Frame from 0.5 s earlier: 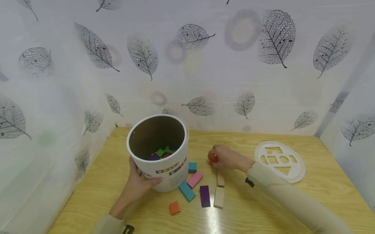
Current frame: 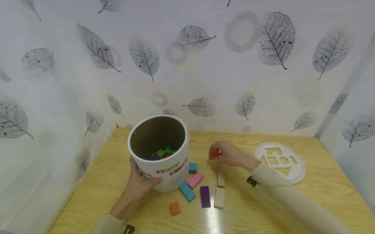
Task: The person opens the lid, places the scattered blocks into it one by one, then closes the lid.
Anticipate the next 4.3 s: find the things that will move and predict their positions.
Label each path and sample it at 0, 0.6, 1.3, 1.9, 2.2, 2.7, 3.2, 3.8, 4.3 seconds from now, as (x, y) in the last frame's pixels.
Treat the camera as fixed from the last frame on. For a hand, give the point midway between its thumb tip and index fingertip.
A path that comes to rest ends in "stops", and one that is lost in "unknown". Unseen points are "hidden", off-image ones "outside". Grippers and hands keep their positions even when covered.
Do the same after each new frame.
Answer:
red-orange block: (215, 153) (210, 128) (184, 120) (158, 130) (158, 130) hidden hidden hidden hidden
right hand: (212, 158) (211, 131) (184, 123) (157, 133) (157, 132) (163, 131) (195, 159) (206, 196) (204, 195)

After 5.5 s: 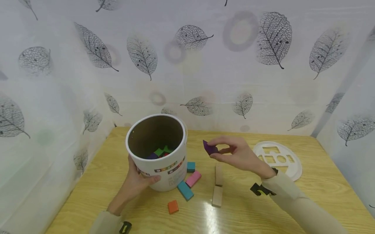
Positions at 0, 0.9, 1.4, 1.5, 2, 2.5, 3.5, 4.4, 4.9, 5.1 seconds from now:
purple rectangular block: (210, 148) (180, 127) (162, 129) (161, 129) (158, 129) hidden hidden hidden hidden hidden
plain wooden block: (219, 175) (219, 175) (219, 175) (219, 175) (219, 175) (219, 175) (218, 178) (216, 175) (218, 160) (218, 149)
right hand: (212, 153) (181, 132) (161, 133) (160, 133) (158, 133) (172, 130) (217, 180) (216, 177) (219, 162) (219, 152)

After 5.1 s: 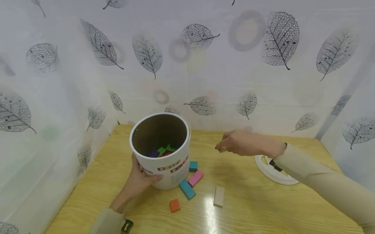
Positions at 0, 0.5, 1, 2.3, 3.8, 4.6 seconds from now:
plain wooden block: (222, 149) (214, 128) (180, 124) (165, 151) stops
right hand: (223, 152) (214, 130) (180, 126) (181, 150) (214, 202) (213, 200)

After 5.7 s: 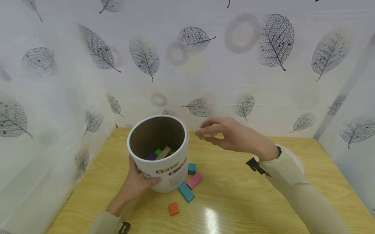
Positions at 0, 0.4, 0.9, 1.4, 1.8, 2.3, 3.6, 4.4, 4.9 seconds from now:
plain wooden block: (203, 135) (177, 129) (163, 131) (153, 135) (152, 135) hidden hidden hidden hidden
teal block: (192, 168) (192, 168) (192, 168) (192, 168) (192, 168) (192, 168) (208, 163) (213, 166) (214, 163)
right hand: (201, 139) (176, 133) (157, 134) (149, 138) (147, 138) (166, 127) (208, 165) (211, 171) (211, 167)

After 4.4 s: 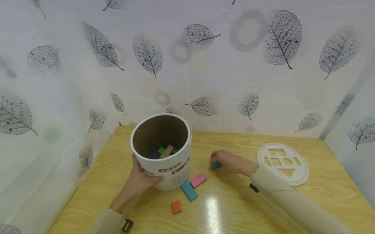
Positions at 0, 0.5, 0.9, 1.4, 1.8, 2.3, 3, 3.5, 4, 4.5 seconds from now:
teal block: (216, 166) (217, 163) (214, 151) (215, 137) (211, 132) (184, 128) (162, 135) (162, 134) (172, 154) hidden
right hand: (214, 170) (214, 166) (213, 156) (216, 144) (211, 139) (184, 136) (162, 141) (161, 141) (163, 136) (190, 141)

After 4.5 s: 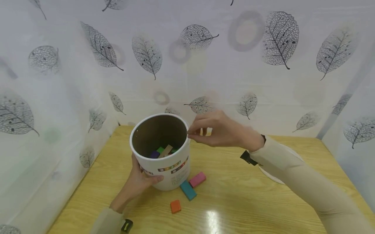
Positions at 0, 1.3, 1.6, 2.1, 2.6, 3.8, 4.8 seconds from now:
pink rectangular block: (197, 179) (213, 183) (215, 186) (215, 187) (217, 184) (221, 142) (174, 130)
right hand: (189, 140) (208, 184) (211, 188) (211, 189) (213, 185) (219, 145) (168, 132)

